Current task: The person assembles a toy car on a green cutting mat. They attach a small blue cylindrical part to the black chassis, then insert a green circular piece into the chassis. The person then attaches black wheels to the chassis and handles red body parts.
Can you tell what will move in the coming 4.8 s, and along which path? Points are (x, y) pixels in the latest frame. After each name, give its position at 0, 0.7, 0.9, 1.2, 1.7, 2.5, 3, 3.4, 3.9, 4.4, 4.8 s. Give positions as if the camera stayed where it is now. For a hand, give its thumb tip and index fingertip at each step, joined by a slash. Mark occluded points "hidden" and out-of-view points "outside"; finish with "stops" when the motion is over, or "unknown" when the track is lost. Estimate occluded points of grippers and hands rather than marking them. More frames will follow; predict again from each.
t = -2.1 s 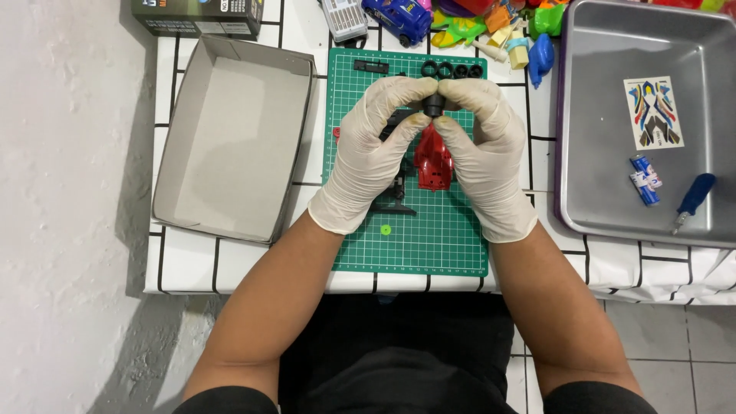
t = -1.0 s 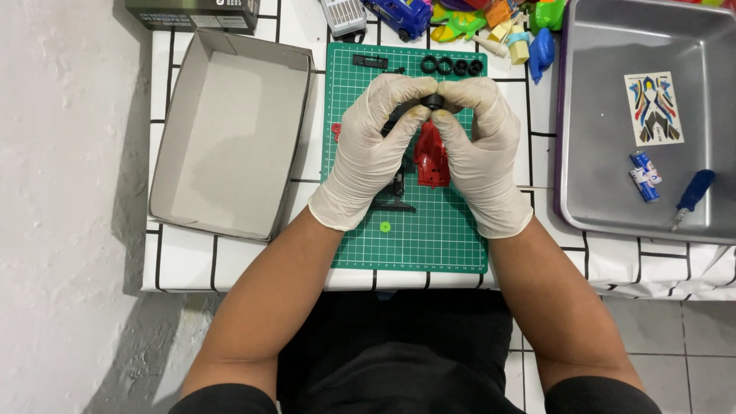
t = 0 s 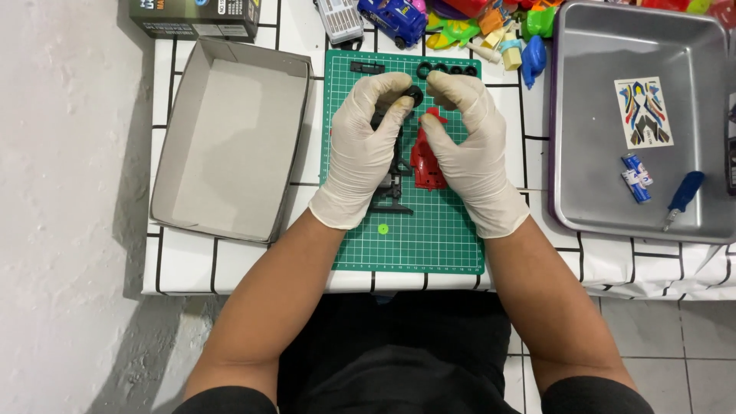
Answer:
black toy wheel with tire: (412, 97) (458, 85) (450, 89) (450, 89) (450, 89) (450, 89) hidden hidden hidden hidden hidden
black rubber tire: (425, 70) (425, 70) (425, 70) (425, 70) (425, 70) (413, 75) (410, 82) (422, 88) (425, 93) (428, 93) (434, 97)
black wheel hub: (470, 71) (470, 71) (470, 71) (470, 71) (474, 70) (479, 67) (447, 89) (435, 98) (434, 99) (432, 94) (439, 96)
left hand: (408, 100)/(408, 80) (394, 95)/(393, 59) (397, 96)/(395, 66) (407, 103)/(413, 77) (412, 72)/(421, 71) (415, 86)/(424, 51) (409, 94)/(412, 57) (419, 98)/(423, 63) (422, 99)/(430, 68) (424, 107)/(426, 70) (425, 108)/(429, 73)
right hand: (427, 112)/(432, 75) (464, 93)/(465, 83) (452, 98)/(454, 86) (496, 90)/(473, 62) (491, 93)/(467, 67) (475, 76)/(485, 48) (444, 96)/(458, 71) (429, 104)/(447, 81) (426, 105)/(446, 84) (432, 107)/(452, 72) (441, 113)/(447, 80)

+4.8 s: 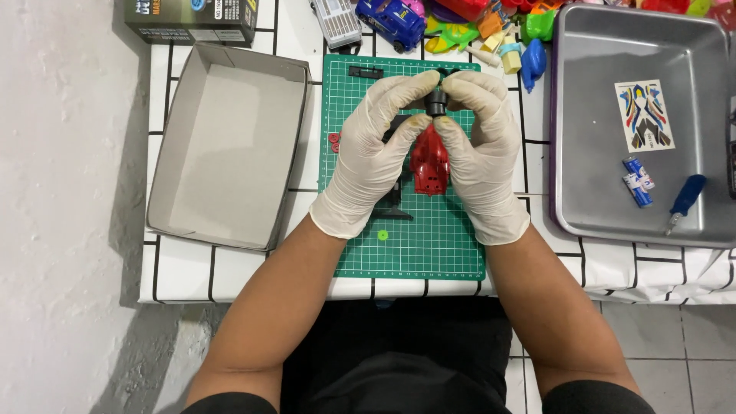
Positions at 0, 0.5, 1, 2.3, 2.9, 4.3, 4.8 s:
left hand: (425, 114)/(430, 79) (425, 115)/(434, 87) (424, 114)/(434, 87) (422, 113)/(432, 91) (419, 106)/(423, 80) (433, 92)/(444, 64) (432, 66)/(434, 72)
right hand: (442, 119)/(448, 86) (439, 118)/(449, 93) (438, 122)/(448, 93) (436, 120)/(445, 103) (428, 117)/(442, 85) (460, 83)/(448, 58) (465, 84)/(447, 69)

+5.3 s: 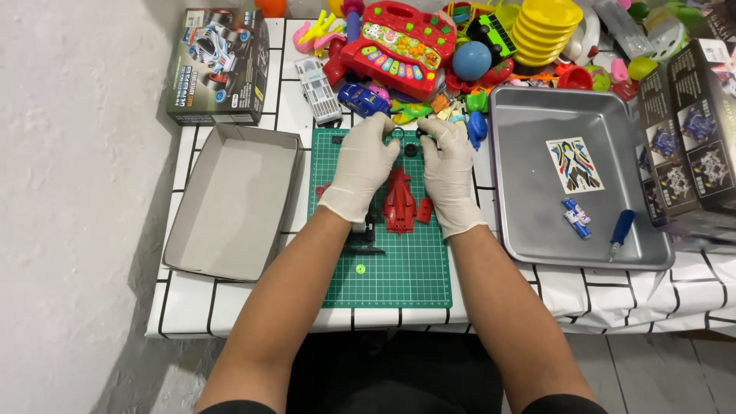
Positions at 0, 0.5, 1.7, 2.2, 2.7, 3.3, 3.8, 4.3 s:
black rubber tire: (397, 135) (377, 147) (388, 153) (389, 155) stops
black wheel hub: (421, 133) (393, 148) (389, 156) stops
left hand: (394, 142)/(392, 130) (377, 153)/(376, 127) (379, 155)/(379, 136) (388, 160)/(383, 138) (380, 159)/(387, 144) (382, 157)/(384, 141) (380, 155)/(382, 142) (380, 159)/(384, 152)
right hand: (423, 137)/(420, 122) (393, 154)/(401, 138) (391, 163)/(401, 146) (392, 159)/(402, 141) (391, 165)/(393, 146) (392, 164)/(400, 147) (393, 164)/(401, 152) (383, 163)/(387, 149)

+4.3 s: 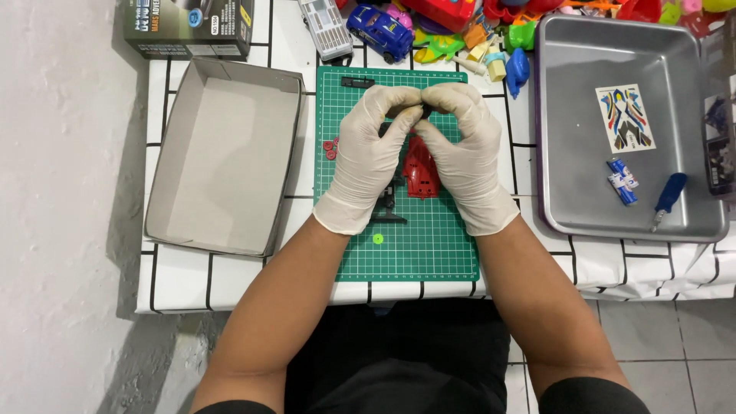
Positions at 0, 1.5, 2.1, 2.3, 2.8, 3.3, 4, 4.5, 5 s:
black rubber tire: (423, 110) (440, 84) stops
small red rear spoiler: hidden (452, 177) (452, 177) (452, 177) (452, 177) (452, 177) (453, 174) (460, 176) (430, 225)
left hand: (415, 110)/(421, 101) (366, 104)/(376, 81) (336, 246)/(340, 236) (337, 298)/(341, 288) (341, 267)/(345, 247) (340, 262)/(336, 238) (331, 250)/(329, 227) (348, 248)/(351, 225) (417, 224)/(416, 222)
right hand: (416, 114)/(426, 96) (454, 110)/(453, 84) (501, 93)/(488, 101) (507, 98)/(495, 109) (487, 150)/(472, 118) (461, 199)/(457, 149) (447, 191)/(446, 147) (477, 177)/(468, 160) (435, 240)/(444, 204)

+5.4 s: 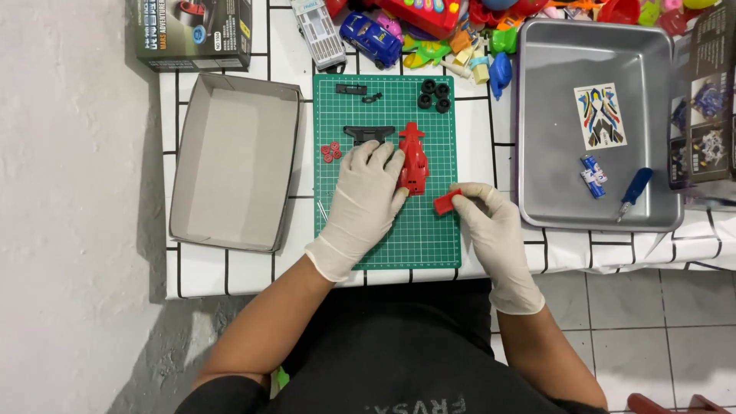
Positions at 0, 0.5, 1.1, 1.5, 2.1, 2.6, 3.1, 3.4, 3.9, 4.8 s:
red toy car body shell: (413, 159) (430, 158) (438, 170) (420, 176) (432, 197) (436, 211) (438, 238) (437, 241) (434, 244) (458, 260)
small red rear spoiler: (446, 202) (452, 206) (450, 211) (437, 227) (436, 234) (440, 237) (449, 246) hidden hidden hidden
left hand: (405, 188)/(402, 154) (430, 193)/(425, 145) (415, 215)/(400, 162) (410, 215)/(411, 202) (422, 226)/(420, 210) (424, 233)/(423, 218) (433, 245)/(432, 227) (432, 246)/(430, 232) (428, 245)/(426, 238) (428, 237)/(431, 220)
right hand: (449, 198)/(450, 187) (456, 200)/(458, 193) (456, 201)/(461, 191) (442, 218)/(451, 205) (443, 225)/(456, 213) (446, 227)/(461, 218) (443, 245)/(460, 236) (440, 249)/(459, 244) (438, 250)/(456, 246) (428, 262)/(466, 203)

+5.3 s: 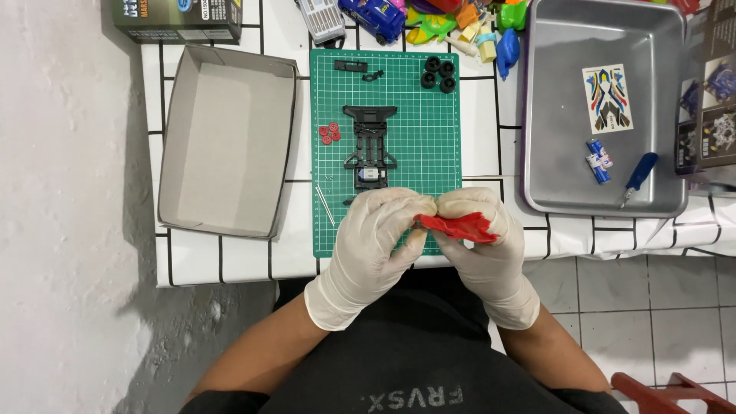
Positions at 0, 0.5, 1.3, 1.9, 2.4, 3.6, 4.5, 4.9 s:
red toy car body shell: (459, 227) (462, 228) (497, 250) (444, 196) (414, 185) (423, 165) stops
small red rear spoiler: hidden hidden hidden (430, 233) (422, 229) (425, 197) stops
left hand: (434, 218)/(436, 205) (437, 227)/(440, 210) (443, 258)/(445, 239) (431, 244)/(424, 212) (424, 249)/(421, 221) (357, 199)/(349, 169) (346, 77)/(335, 64) (324, 48)/(332, 51)
right hand: (426, 223)/(444, 210) (419, 223)/(437, 215) (429, 257)/(442, 239) (424, 246)/(439, 191) (422, 239)/(436, 205) (422, 213)/(433, 173) (413, 73)/(402, 65) (415, 81)/(409, 71)

